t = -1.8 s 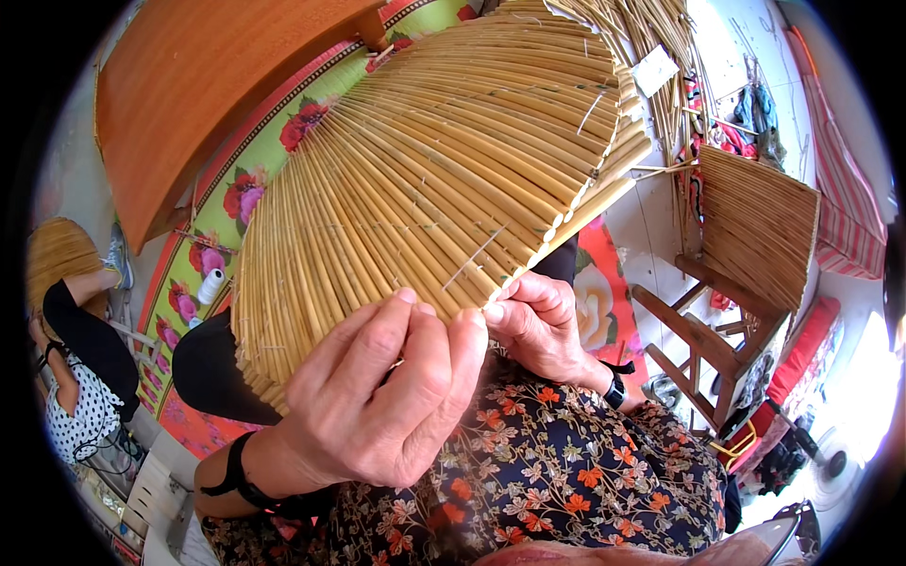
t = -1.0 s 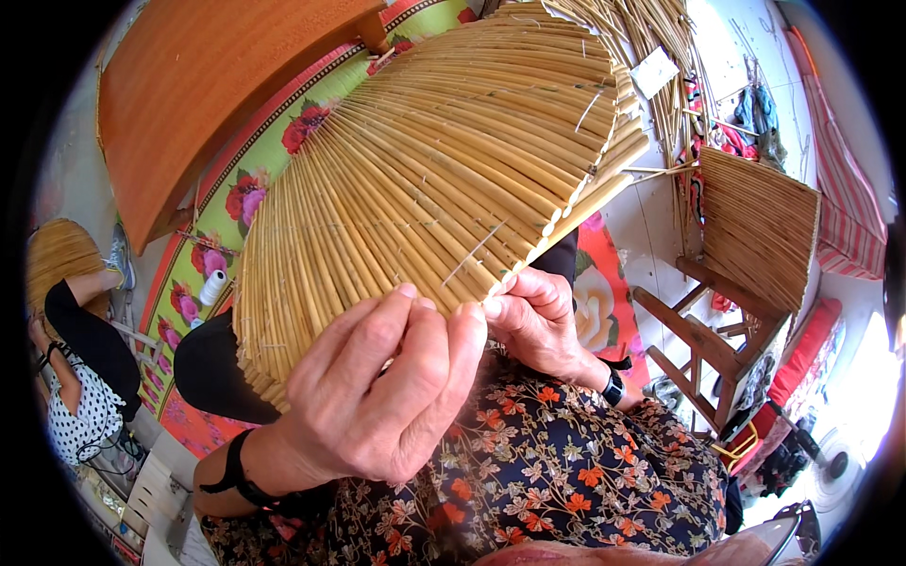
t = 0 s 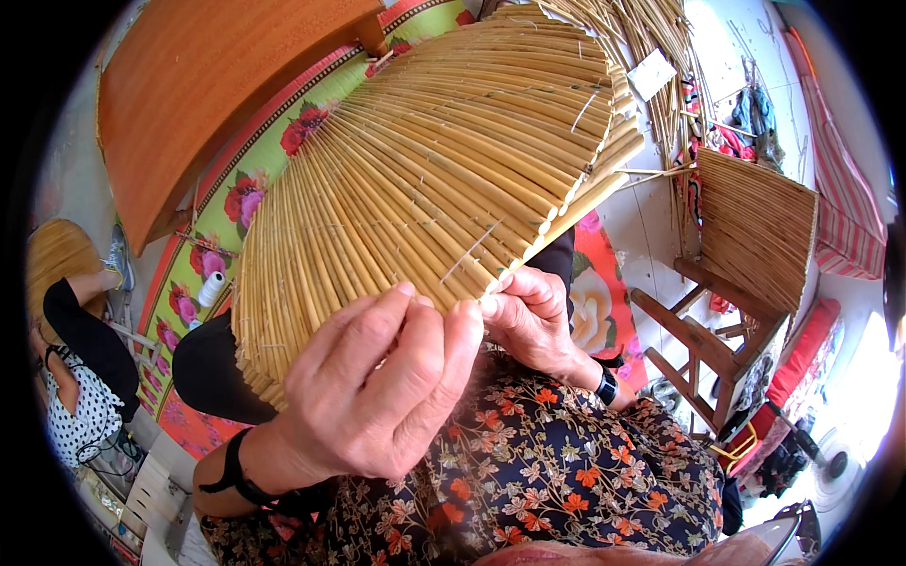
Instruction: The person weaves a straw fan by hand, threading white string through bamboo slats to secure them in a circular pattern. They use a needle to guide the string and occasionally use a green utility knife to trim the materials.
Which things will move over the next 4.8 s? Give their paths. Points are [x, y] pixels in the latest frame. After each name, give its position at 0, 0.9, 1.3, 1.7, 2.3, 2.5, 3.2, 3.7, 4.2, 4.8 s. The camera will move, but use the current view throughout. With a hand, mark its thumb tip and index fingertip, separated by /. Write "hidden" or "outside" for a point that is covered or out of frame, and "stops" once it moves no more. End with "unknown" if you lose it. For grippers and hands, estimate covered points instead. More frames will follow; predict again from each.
round woven straw mat: [422, 177] [428, 180] [428, 184] [424, 184] [373, 194] [361, 205] [418, 228] [561, 212] [441, 91] [385, 112]
left hand: [440, 346]/[456, 313] [446, 351]/[463, 319] [449, 358]/[467, 321] [443, 346]/[470, 314] [439, 361]/[458, 319] [441, 360]/[459, 322] [258, 264]/[253, 246] [276, 192]/[307, 197] [209, 193]/[219, 177] [204, 233]/[213, 220]
right hand: [480, 303]/[464, 300] [480, 309]/[467, 303] [477, 309]/[467, 300] [488, 298]/[476, 291] [486, 302]/[468, 240] [541, 318]/[475, 211] [555, 294]/[539, 247] [646, 381]/[658, 315] [526, 284]/[514, 218] [469, 297]/[451, 259]

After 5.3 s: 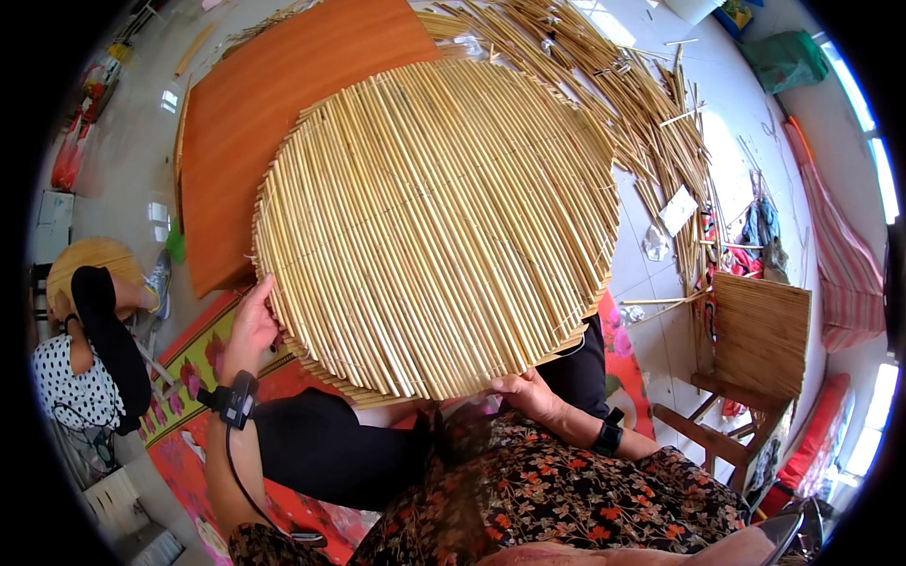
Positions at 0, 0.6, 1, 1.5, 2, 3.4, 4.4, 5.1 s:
round woven straw mat: [436, 226] [433, 227] [438, 225] [437, 229] [452, 225] [465, 226] [449, 222] [446, 225]
left hand: [269, 277]/[282, 274] [277, 276]/[288, 276] [279, 277]/[279, 273] [301, 258]/[311, 228] [310, 264]/[324, 238] [404, 297]/[403, 248] [481, 340]/[503, 307] [497, 319]/[506, 307]
right hand: [493, 382]/[480, 377] [497, 380]/[484, 385] [507, 376]/[490, 360] [505, 373]/[486, 366] [499, 379]/[485, 377] [496, 379]/[483, 380] stops

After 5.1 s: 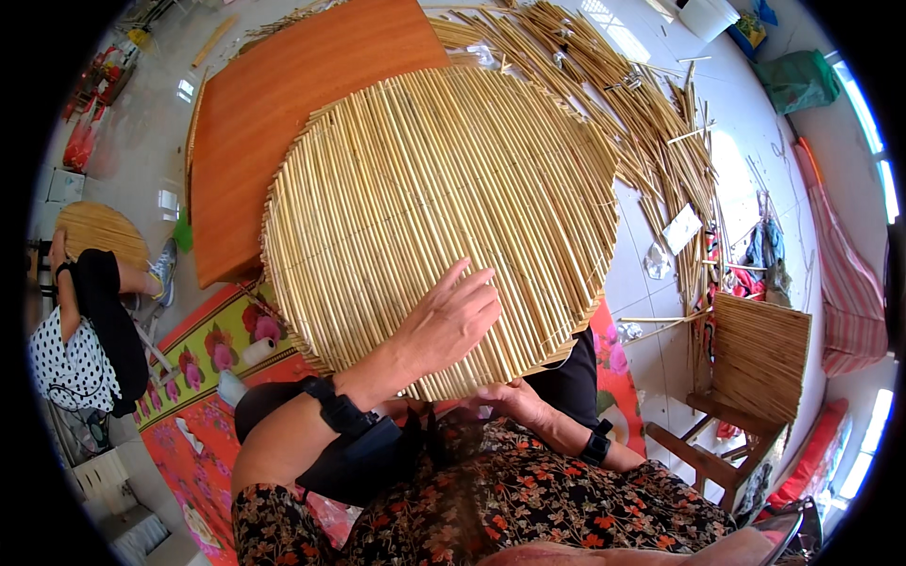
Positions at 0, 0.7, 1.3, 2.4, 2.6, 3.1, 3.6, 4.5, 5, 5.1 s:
round woven straw mat: [439, 226] [449, 220] [454, 224] [422, 265] [415, 272] [405, 265] [402, 261] [416, 253] [465, 248] [466, 247]
left hand: [485, 320]/[494, 308] [524, 270]/[553, 240] [557, 247]/[567, 211] [407, 403]/[428, 400] [431, 391]/[446, 389] [440, 380]/[454, 386] [439, 376]/[455, 380] [435, 378]/[442, 381] [425, 377]/[435, 372] [423, 375]/[433, 370]
right hand: [478, 390]/[466, 392] [477, 391]/[465, 394] [475, 393]/[464, 395] [486, 375]/[474, 369] [487, 375]/[477, 367] [491, 370]/[481, 360] [491, 373]/[479, 367] [501, 368]/[478, 354] [486, 363]/[478, 342] [484, 364]/[475, 344]

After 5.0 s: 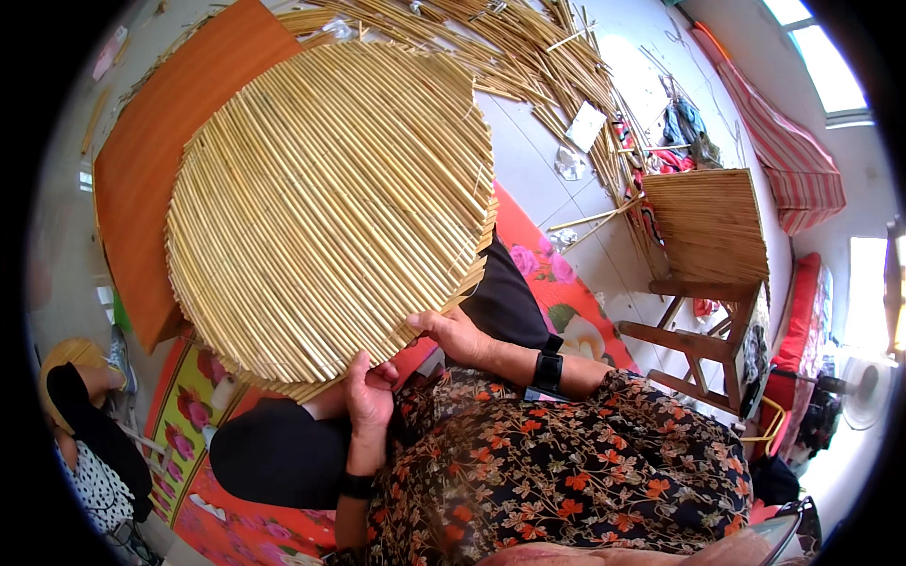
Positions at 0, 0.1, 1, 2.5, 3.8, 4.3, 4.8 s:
round woven straw mat: [333, 209] [332, 209] [326, 210] [319, 217] [307, 233] stops
white string: hidden hidden [435, 343] hidden hidden hidden [375, 311]
left hand: [360, 353]/[370, 345] [357, 353]/[368, 344] [347, 357]/[357, 350] [370, 355]/[366, 343] [356, 345]/[350, 341] [368, 328]/[368, 329] [339, 316]/[346, 319]
right hand: [411, 317]/[399, 299] [410, 318]/[397, 303] [490, 360]/[484, 346] [378, 353]/[384, 345] [318, 336]/[324, 347] [356, 311]/[361, 310] [422, 330]/[411, 313]

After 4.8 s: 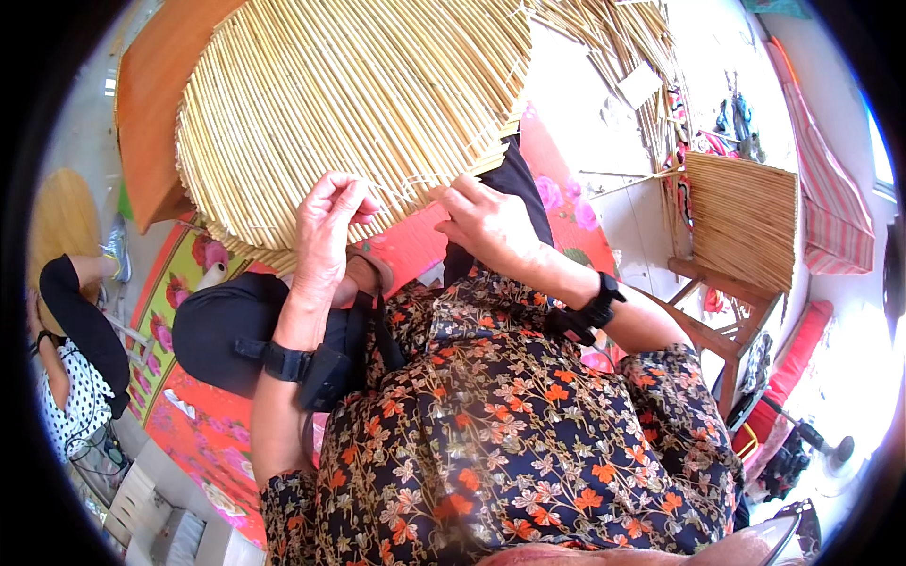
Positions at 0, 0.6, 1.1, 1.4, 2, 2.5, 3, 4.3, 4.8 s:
white string: [401, 188] [405, 188] [430, 243] [459, 247] [427, 229] [428, 228] [425, 230] [385, 90] [308, 158]
metal sewing needle: hidden [364, 190] [354, 188] [348, 187] [335, 185] [346, 171] [369, 169] hidden [389, 147]
left hand: [359, 185]/[367, 190] [350, 191]/[357, 194] [297, 183]/[305, 178] [317, 189]/[329, 187] [308, 187]/[321, 181] [339, 173]/[341, 175] [339, 175]/[342, 176] [376, 186]/[386, 188] [181, 166]/[187, 147]
right hand: [447, 221]/[440, 199] [457, 213]/[458, 205] [497, 288]/[499, 283] [465, 225]/[448, 205] [360, 192]/[350, 176] [360, 188]/[348, 170] [377, 174]/[376, 183] unknown

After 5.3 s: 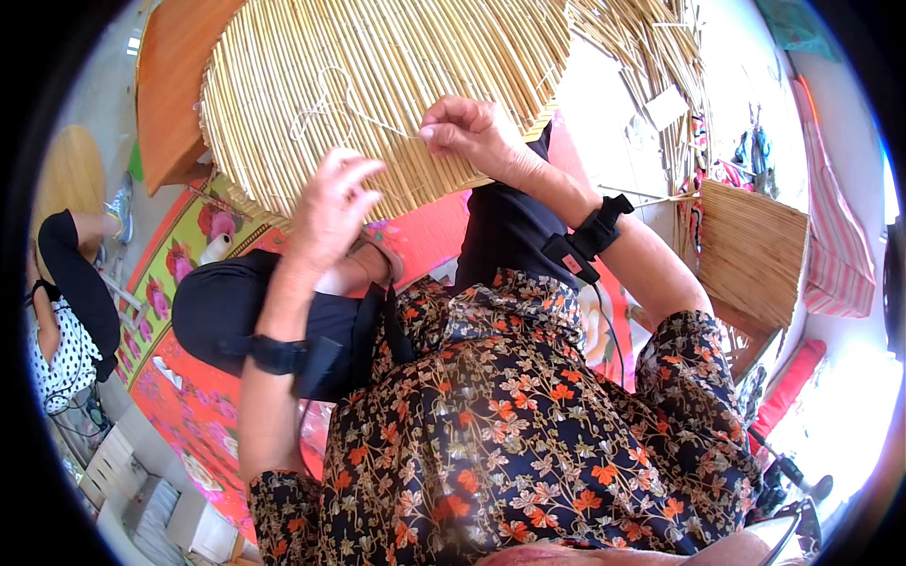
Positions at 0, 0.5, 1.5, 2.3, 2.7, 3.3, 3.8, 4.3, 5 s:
round woven straw mat: [382, 74] [380, 80] [386, 85] [385, 87] [382, 84] [379, 83] [366, 82] [366, 82] [348, 97]
white string: [328, 108] [328, 124] [334, 141] [332, 139] [332, 140] [329, 144] [357, 147] [316, 139] [298, 139]
metal sewing needle: [418, 137] [433, 218] [411, 209] [408, 207] [410, 203] hidden hidden hidden [406, 191]
left hand: [368, 191]/[369, 166] [387, 203]/[378, 192] [374, 169]/[365, 202] [367, 168]/[359, 197] [355, 159]/[345, 187] [351, 158]/[344, 185] [328, 141]/[319, 133] [407, 224]/[417, 220] [399, 219]/[413, 221]
right hand: [425, 129]/[426, 134] [422, 232]/[418, 234] [417, 214]/[411, 210] [416, 213]/[410, 212] [414, 209]/[408, 209] [412, 212]/[408, 207] [464, 234]/[443, 217] [435, 138]/[430, 134] [420, 181]/[418, 175]

